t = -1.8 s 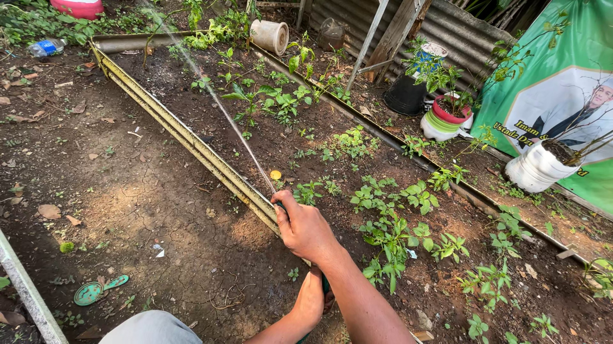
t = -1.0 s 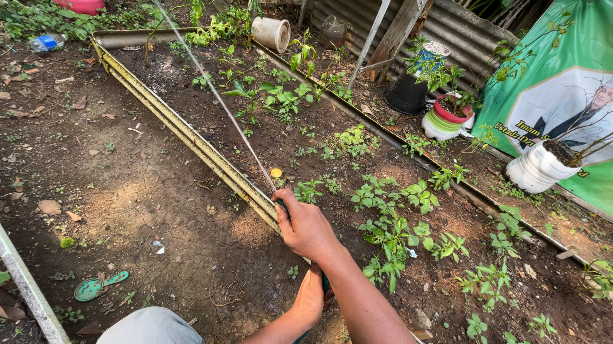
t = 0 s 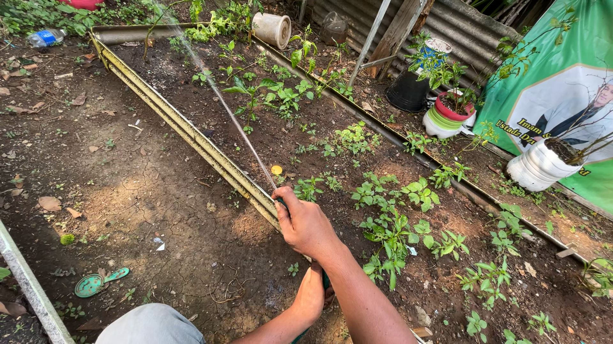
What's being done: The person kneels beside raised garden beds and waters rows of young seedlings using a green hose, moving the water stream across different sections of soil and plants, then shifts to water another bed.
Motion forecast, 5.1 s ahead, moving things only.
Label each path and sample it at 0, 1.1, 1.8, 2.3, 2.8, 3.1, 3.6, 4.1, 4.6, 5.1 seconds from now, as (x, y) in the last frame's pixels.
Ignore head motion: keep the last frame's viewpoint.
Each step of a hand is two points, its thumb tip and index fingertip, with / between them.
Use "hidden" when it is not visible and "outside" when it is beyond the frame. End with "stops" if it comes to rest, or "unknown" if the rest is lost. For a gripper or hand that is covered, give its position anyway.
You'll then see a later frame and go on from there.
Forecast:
green garden hose: (326, 280) (325, 283) (333, 277) (261, 254) (183, 228) (133, 212) (169, 308) (197, 319) outside (167, 312)
left hand: (311, 256)/(330, 274) (312, 257)/(331, 276) (325, 259)/(339, 271) (304, 255)/(318, 258) (246, 254)/(250, 244) (210, 252)/(223, 247) outside outside outside (191, 332)/(183, 330)
right hand: (278, 207)/(277, 194) (279, 212)/(278, 199) (286, 206)/(284, 193) (245, 222)/(231, 205) (180, 228)/(154, 218) (132, 217)/(122, 205) (39, 233)/(20, 214) (76, 255)/(60, 237) (46, 275)/(31, 262) (48, 260)/(35, 246)

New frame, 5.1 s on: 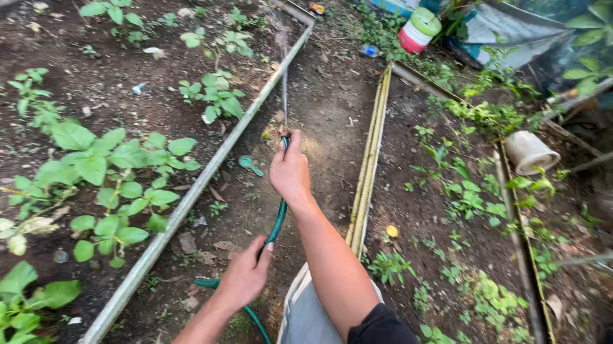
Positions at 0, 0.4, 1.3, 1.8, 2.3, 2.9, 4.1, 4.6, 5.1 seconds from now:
green garden hose: (278, 225) (294, 228) (272, 228) (288, 223) (320, 216) (313, 228) (327, 227) stops
left hand: (271, 249)/(268, 243) (286, 249)/(279, 245) (254, 256)/(250, 251) (271, 255)/(269, 244) (304, 253)/(298, 247) (300, 259)/(290, 247) (313, 253)/(306, 251) (312, 253)/(304, 248) (312, 253)/(304, 245)
right hand: (282, 144)/(286, 134) (307, 153)/(311, 145) (287, 144)/(294, 133) (301, 135)/(306, 125) (321, 129)/(325, 109) (311, 149)/(316, 126) (332, 142)/(339, 131) (329, 141)/(335, 131) (328, 141)/(333, 133)

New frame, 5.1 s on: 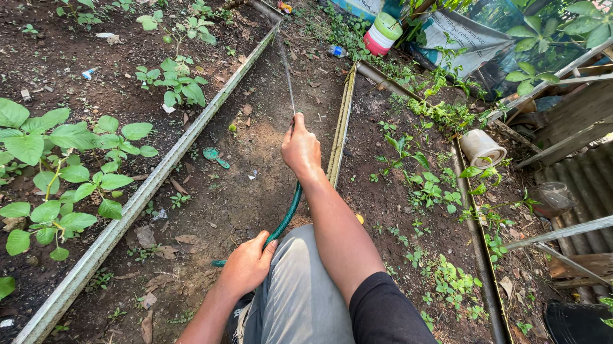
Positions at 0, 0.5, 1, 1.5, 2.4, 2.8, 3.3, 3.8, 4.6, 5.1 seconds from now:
green garden hose: (289, 216) (289, 216) (283, 214) (264, 211) stops
left hand: (274, 242)/(267, 236) (274, 242)/(267, 239) (272, 239)/(265, 236) (261, 228)/(259, 224) stops
right hand: (289, 131)/(295, 122) (289, 130)/(292, 123) (279, 124)/(281, 115) (259, 119)/(264, 108) (265, 123)/(269, 114) (263, 123)/(266, 114) (264, 123)/(267, 114) (259, 123)/(261, 115) stops

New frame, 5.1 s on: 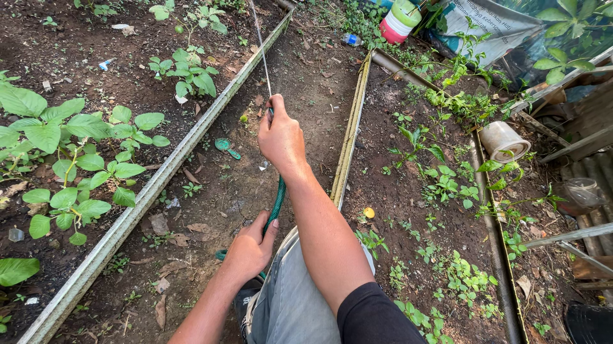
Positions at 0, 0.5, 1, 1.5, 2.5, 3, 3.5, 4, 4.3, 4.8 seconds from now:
green garden hose: (279, 203) (279, 201) (276, 200) (276, 201) (268, 197) (269, 196) (262, 196) (262, 196) (259, 189) (256, 194)
left hand: (275, 221)/(271, 216) (276, 220)/(271, 217) (274, 220)/(269, 215) (274, 220)/(269, 215) (267, 215)/(263, 211) (268, 214)/(263, 207) (263, 213)/(258, 206) (263, 214)/(257, 210) (260, 213)/(258, 214) (257, 215)/(252, 217)
right hand: (266, 114)/(269, 106) (267, 112)/(269, 104) (264, 113)/(266, 106) (265, 113)/(267, 105) (249, 110)/(252, 97) (252, 110)/(253, 96) (240, 107)/(244, 92) (238, 103)/(242, 91) (233, 99)/(235, 89) (236, 104)/(240, 92)

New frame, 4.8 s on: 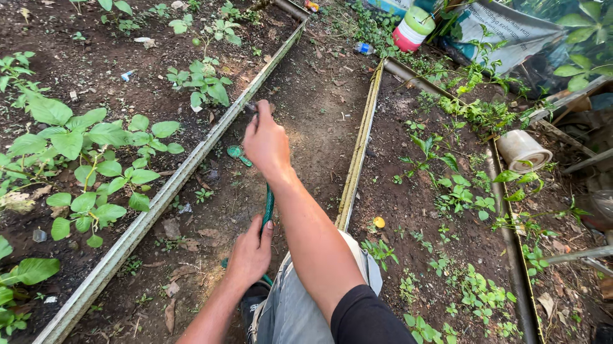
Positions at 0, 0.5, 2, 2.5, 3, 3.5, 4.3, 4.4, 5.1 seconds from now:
right hand: (252, 119)/(256, 107) (258, 120)/(261, 108) (260, 124)/(265, 114) (261, 124)/(268, 114) (262, 125)/(268, 116) (260, 125)/(267, 114) stops

